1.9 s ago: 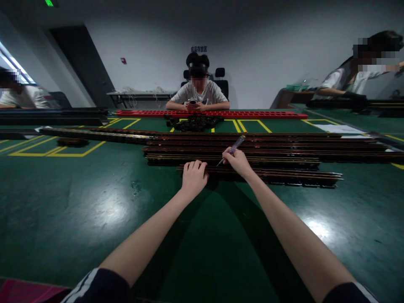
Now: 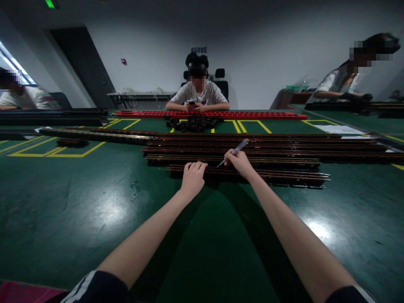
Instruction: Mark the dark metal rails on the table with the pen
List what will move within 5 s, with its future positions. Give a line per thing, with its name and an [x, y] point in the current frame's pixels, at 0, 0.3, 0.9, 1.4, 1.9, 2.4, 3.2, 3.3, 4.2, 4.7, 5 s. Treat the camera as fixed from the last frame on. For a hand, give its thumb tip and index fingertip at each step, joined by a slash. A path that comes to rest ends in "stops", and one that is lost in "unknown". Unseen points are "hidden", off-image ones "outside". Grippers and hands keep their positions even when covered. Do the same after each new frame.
long dark metal rail: [244, 175] [243, 175] [244, 175] [244, 176] [244, 175] [244, 176] [237, 174] [236, 174] [230, 173] stops
left hand: [197, 173]/[207, 166] [197, 173]/[207, 166] [197, 173]/[207, 166] [196, 173]/[207, 166] [202, 172]/[209, 165] [209, 174]/[210, 165] [204, 172]/[206, 166] [202, 171]/[205, 166] [195, 173]/[204, 166] [198, 172]/[208, 165] [208, 173]/[210, 165]

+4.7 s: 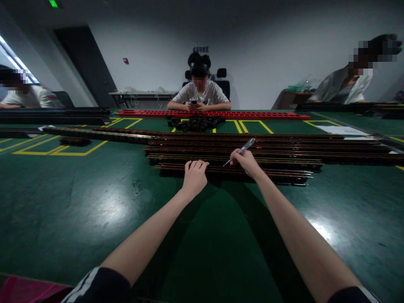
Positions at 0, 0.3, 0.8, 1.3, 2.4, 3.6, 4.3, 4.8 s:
long dark metal rail: [231, 173] [231, 173] [227, 172] [222, 171] [218, 172] [218, 172] [217, 172] [212, 171]
left hand: [200, 172]/[209, 165] [210, 173]/[211, 165] [205, 171]/[206, 165] [201, 171]/[207, 165] [198, 171]/[206, 165] [210, 172]/[211, 166] [209, 172]/[209, 166] [205, 171]/[208, 166]
right hand: [230, 155]/[231, 158] [230, 155]/[230, 158] [224, 155]/[224, 159] [223, 155]/[223, 159] [228, 156]/[229, 160] [231, 155]/[231, 159] stops

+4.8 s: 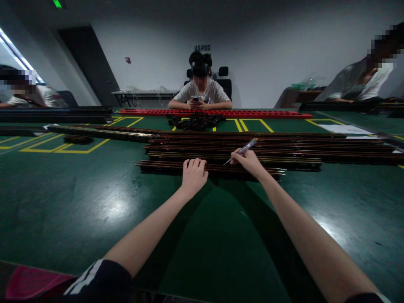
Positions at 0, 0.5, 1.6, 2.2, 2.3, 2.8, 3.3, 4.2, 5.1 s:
long dark metal rail: [210, 169] [207, 169] [203, 169] [203, 169] [203, 169] [203, 169] [200, 168] [195, 169] [189, 168]

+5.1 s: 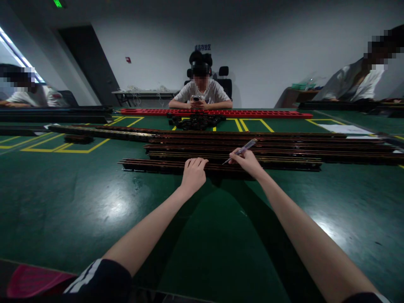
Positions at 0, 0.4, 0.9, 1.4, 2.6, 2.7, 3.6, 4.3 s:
long dark metal rail: [189, 167] [189, 168] [188, 168] [186, 167] [181, 167] [181, 167] [181, 166] [178, 167]
left hand: [201, 169]/[208, 162] [210, 171]/[209, 162] [209, 169]/[209, 163] [206, 169]/[209, 162] [203, 169]/[207, 163] [203, 169]/[207, 164] [203, 168]/[205, 164] [209, 170]/[210, 162]

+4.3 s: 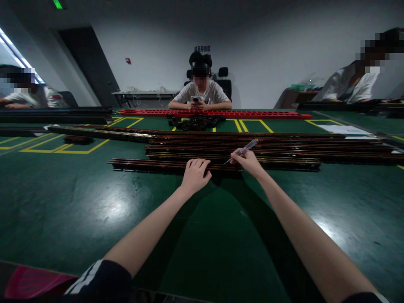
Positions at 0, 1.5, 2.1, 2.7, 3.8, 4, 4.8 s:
silver-grey marker pen: [242, 151] [244, 151] [245, 151] [247, 151] [248, 151] [249, 152] [261, 153]
right hand: [228, 154]/[232, 157] [231, 154]/[234, 157] [232, 154]/[234, 157] [234, 155]/[236, 158] [237, 154]/[238, 156] [237, 153]/[240, 157] [251, 152]/[255, 157]

